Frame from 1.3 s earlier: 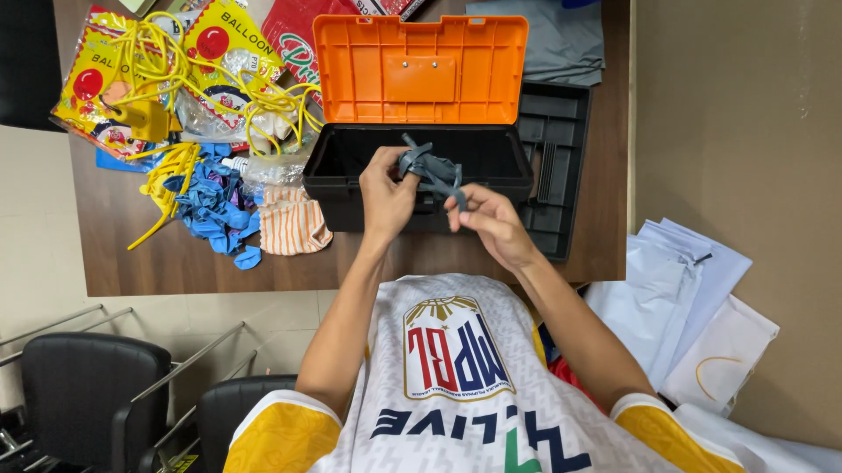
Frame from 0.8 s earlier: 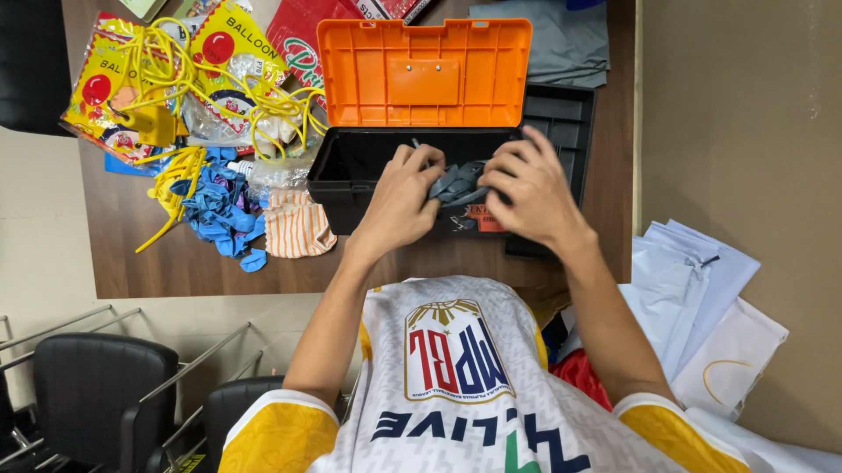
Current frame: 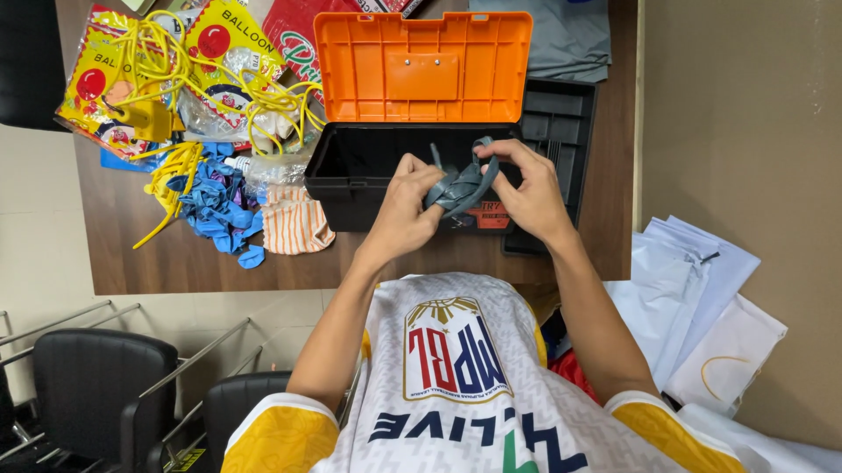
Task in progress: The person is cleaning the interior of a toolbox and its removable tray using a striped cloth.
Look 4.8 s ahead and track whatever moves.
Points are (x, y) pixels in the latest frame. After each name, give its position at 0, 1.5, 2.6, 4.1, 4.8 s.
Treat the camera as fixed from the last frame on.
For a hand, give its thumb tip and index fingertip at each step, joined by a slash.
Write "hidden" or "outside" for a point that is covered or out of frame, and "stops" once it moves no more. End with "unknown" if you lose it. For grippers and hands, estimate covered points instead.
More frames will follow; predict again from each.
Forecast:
black toolbox with orange lid: (421, 146) (421, 146) (421, 146) (381, 118) (419, 175)
bundled gray strap: (460, 184) (395, 151) (446, 163) (359, 136) (334, 195)
left hand: (434, 211)/(444, 196) (385, 145)/(393, 136) (441, 193)/(440, 155) (336, 169)/(321, 132) (324, 226)/(322, 188)
right hand: (486, 169)/(483, 155) (421, 271)/(434, 266) (436, 190)/(453, 150) (382, 160)/(383, 136) (365, 203)/(349, 182)

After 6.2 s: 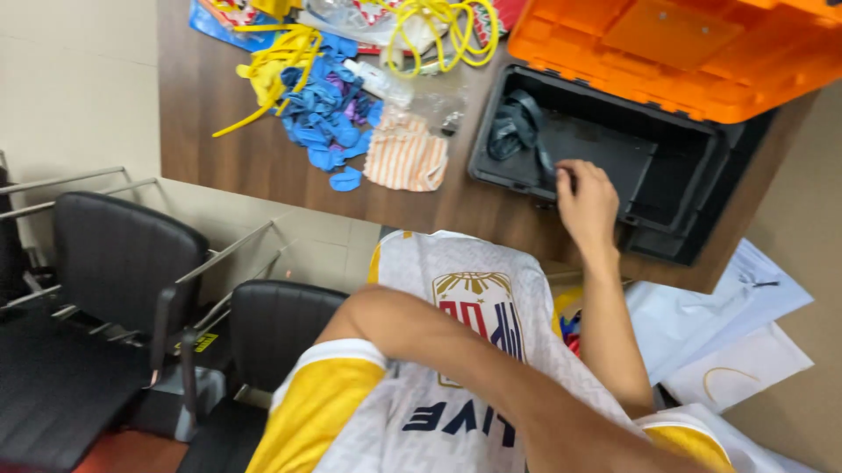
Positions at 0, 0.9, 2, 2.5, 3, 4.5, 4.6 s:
black toolbox with orange lid: (612, 125) (615, 133) (593, 94) (614, 62) stops
clear plastic bag with green item: (437, 108) (437, 108) (437, 108) (437, 108) (437, 108) (342, 109) (345, 108)
left hand: (635, 397)/(689, 388) (497, 162)/(481, 100) (489, 125)/(477, 83) (513, 87)/(490, 57) (442, 128)/(433, 96) (345, 127)/(338, 102) (348, 130)/(336, 96)
right hand: (561, 170)/(560, 166) (563, 180)/(621, 162) (682, 159)/(725, 146) (703, 122)/(706, 113) (619, 127)/(625, 108) (374, 98)/(379, 72) (376, 99)/(380, 68)

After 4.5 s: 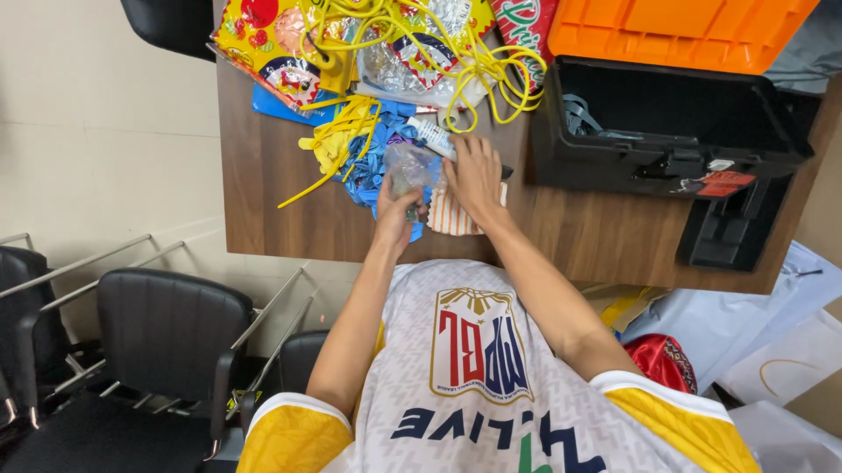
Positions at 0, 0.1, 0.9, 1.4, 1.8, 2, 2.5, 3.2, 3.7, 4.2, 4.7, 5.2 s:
black toolbox with orange lid: (668, 97) (668, 97) (668, 97) (668, 97) (668, 97) (668, 97) (668, 97) (668, 97) (671, 104) (653, 146) (651, 146) (669, 148)
clear plastic bag with green item: (409, 172) (414, 172) (421, 161) (434, 158) (475, 179) (501, 196) (598, 178) (697, 81) (655, 98) (613, 145) (629, 148) (646, 164)
small white bottle: (434, 135) (433, 137) (462, 158) (484, 172) (516, 190) (532, 193) (614, 194) (727, 100) (652, 123) (617, 163) (631, 159) (617, 192)
left hand: (419, 191)/(406, 166) (426, 194)/(406, 163) (430, 175)/(425, 159) (450, 189)/(409, 150) (484, 211)/(445, 150) (517, 225)/(493, 165) (611, 207)/(599, 177) (689, 89)/(682, 74) (660, 134)/(651, 113) (623, 198)/(619, 175) (623, 197)/(625, 175) (630, 193)/(632, 190)
right hand: (447, 162)/(451, 138) (448, 162)/(451, 134) (488, 166)/(479, 163) (489, 202)/(484, 177) (501, 209)/(509, 188) (521, 211)/(525, 196) (605, 220)/(609, 196) (709, 120)/(718, 83) (660, 140)/(669, 108) (650, 170)/(646, 147) (650, 176)/(664, 144) (620, 200)/(625, 172)

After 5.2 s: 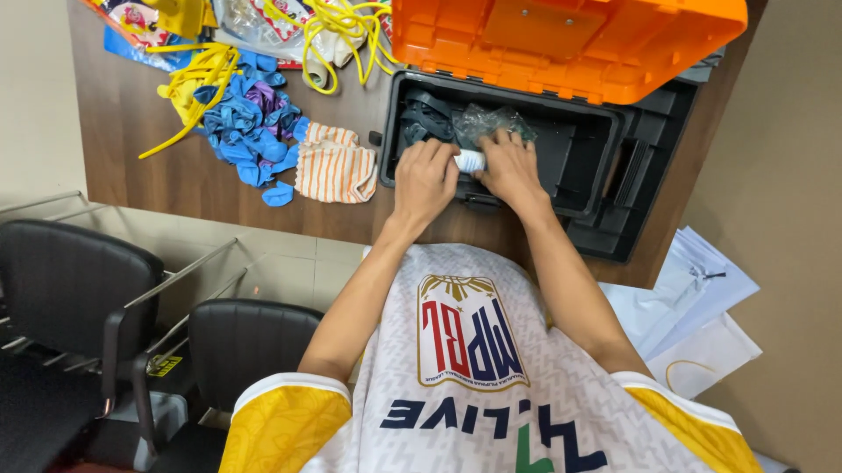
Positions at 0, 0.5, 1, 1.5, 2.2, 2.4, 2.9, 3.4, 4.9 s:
black toolbox with orange lid: (510, 116) (509, 110) (509, 110) (509, 110) (517, 114) (508, 110) (516, 125) (514, 124) (492, 140)
small white bottle: (470, 162) (479, 176) stops
black removable toolbox tray: (637, 171) (637, 171) (637, 171) (637, 171) (637, 171) (637, 171) (637, 171) (637, 171) (531, 149)
left hand: (451, 156)/(453, 154) (404, 163)/(405, 152) (338, 127)/(341, 111) (357, 130)/(361, 114) (525, 142)/(531, 98) (569, 158)/(578, 98) (573, 84)/(558, 13) (554, 63)/outside (560, 261)/(553, 203)
right hand: (476, 172)/(481, 142) (417, 140)/(423, 133) (353, 117)/(356, 112) (365, 105)/(367, 101) (594, 141)/(634, 117) (603, 159)/(655, 134) (584, 179)/(630, 151) (571, 171)/(627, 146) (592, 233)/(630, 183)

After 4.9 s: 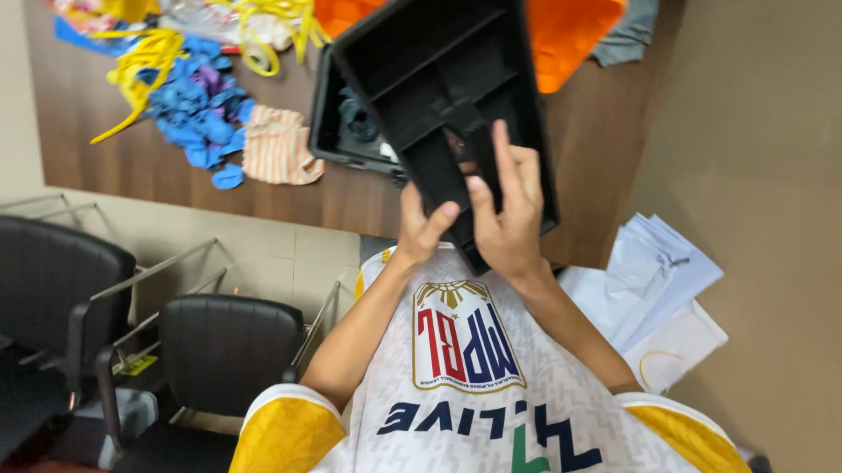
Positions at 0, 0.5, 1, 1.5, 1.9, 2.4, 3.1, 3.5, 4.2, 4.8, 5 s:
black removable toolbox tray: (454, 121) (216, 181) (202, 186) (281, 157) (334, 149) (310, 137) (310, 155) (280, 155) (282, 158) stops
orange and white striped cloth: (280, 147) (280, 147) (279, 147) (248, 94) (340, 103) (286, 100) (297, 122) (263, 122) (257, 159) (267, 158) (280, 158)
left hand: (457, 214)/(458, 163) (175, 222)/(180, 203) (166, 232)/(138, 204) (217, 208)/(184, 155) (277, 199)/(246, 139) (229, 172)/(217, 104) (228, 189)/(235, 130) (211, 167)/(211, 102) (227, 162)/(210, 140) (211, 176)/(210, 127) (197, 177)/(224, 130)
right hand: (476, 179)/(500, 125) (241, 129)/(228, 111) (256, 159)/(255, 147) (216, 139)/(205, 104) (292, 136)/(298, 117) (226, 136)/(227, 108) (248, 145)/(253, 124) (226, 142)/(221, 126) (219, 176)/(217, 152) (243, 168)/(234, 158) (251, 159)/(250, 153)

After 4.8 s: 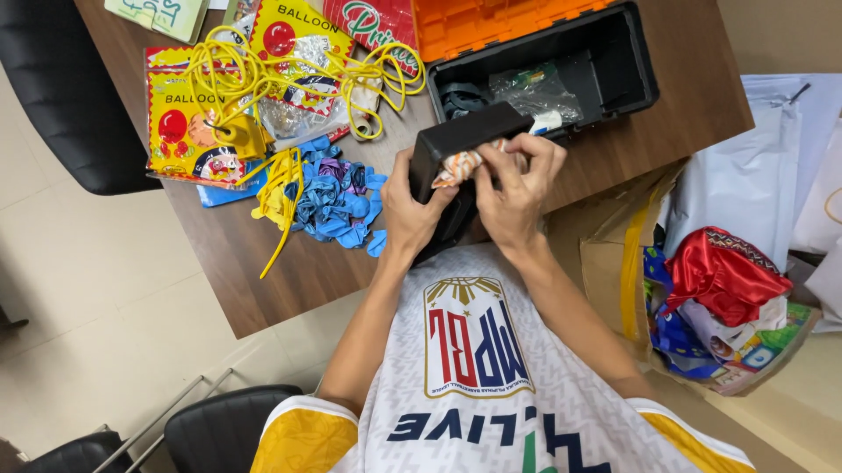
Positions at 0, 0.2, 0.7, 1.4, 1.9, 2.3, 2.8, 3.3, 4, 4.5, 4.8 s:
black removable toolbox tray: (450, 177) (457, 176) (437, 175) (437, 171) (432, 166) (427, 162) (430, 164) (412, 170) (392, 160) (398, 150) (406, 149)
orange and white striped cloth: (458, 168) (460, 168) (457, 151) (440, 155) (447, 143) (445, 137) (432, 145) (431, 127) (429, 106) (438, 140) (442, 133)
left hand: (460, 181)/(426, 152) (459, 182)/(434, 151) (440, 176)/(416, 164) (437, 165)/(414, 158) (412, 160)/(401, 147) (404, 153)/(390, 127) (410, 145)/(399, 134) (373, 133)/(375, 133) (339, 132)/(353, 139) (328, 142)/(353, 121) (345, 138)/(365, 121)
right hand: (478, 163)/(481, 148) (470, 158)/(476, 148) (449, 165)/(469, 130) (442, 166)/(445, 141) (457, 157)/(457, 142) (454, 153)/(452, 142) (427, 175)/(419, 157) (466, 150)/(463, 131) (468, 127)/(462, 120) (442, 173)/(450, 150) (440, 160)/(439, 145)

